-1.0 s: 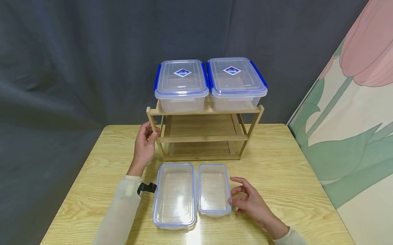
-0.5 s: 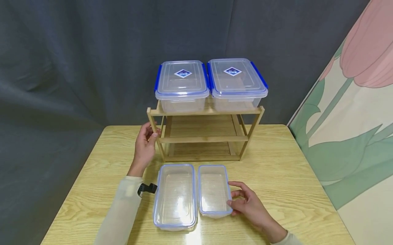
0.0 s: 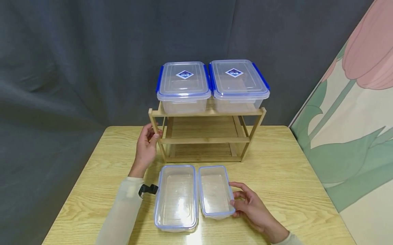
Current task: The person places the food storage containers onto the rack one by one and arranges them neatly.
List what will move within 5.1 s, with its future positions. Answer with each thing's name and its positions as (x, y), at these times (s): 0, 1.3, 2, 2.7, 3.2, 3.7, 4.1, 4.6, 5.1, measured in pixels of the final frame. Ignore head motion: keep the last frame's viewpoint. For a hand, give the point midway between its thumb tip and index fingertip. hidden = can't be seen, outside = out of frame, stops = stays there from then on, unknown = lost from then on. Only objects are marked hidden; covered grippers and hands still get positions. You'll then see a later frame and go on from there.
small clear food container with blue-rimmed lid: (216, 191) (218, 179) (210, 164) (196, 150) (187, 142) (186, 138) (185, 135) (185, 131) (184, 128)
right hand: (234, 193) (239, 184) (233, 171) (218, 157) (209, 150) (207, 146) (206, 142) (205, 136) (206, 132)

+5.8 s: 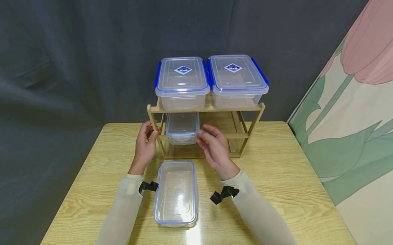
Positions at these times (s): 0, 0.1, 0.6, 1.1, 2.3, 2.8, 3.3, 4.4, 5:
medium clear food container with blue-rimmed lid: (176, 193) (176, 193) (176, 193) (176, 193) (176, 193) (176, 193) (176, 193) (180, 192) (186, 188)
right hand: (205, 129) (205, 131) (207, 143) (206, 162) (202, 200) (199, 206) (199, 206) (205, 198) (211, 195)

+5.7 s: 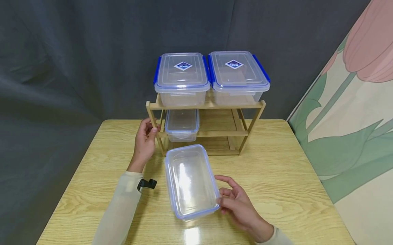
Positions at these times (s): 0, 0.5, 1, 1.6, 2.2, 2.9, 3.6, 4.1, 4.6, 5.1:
medium clear food container with blue-rimmed lid: (193, 182) (203, 177) (215, 169) (232, 150) (233, 138) (232, 133) (229, 129) (227, 127) (227, 125) (225, 124)
right hand: (219, 190) (232, 187) (245, 182) (261, 164) (261, 151) (259, 140) (255, 133) (254, 130) stops

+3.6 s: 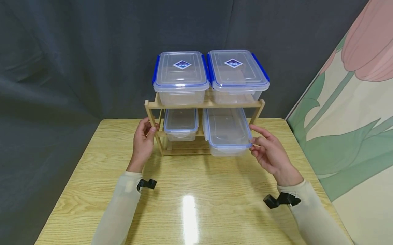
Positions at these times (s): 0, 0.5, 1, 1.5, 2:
medium clear food container with blue-rimmed lid: (228, 129) (227, 126) (226, 124) (225, 123) (223, 122)

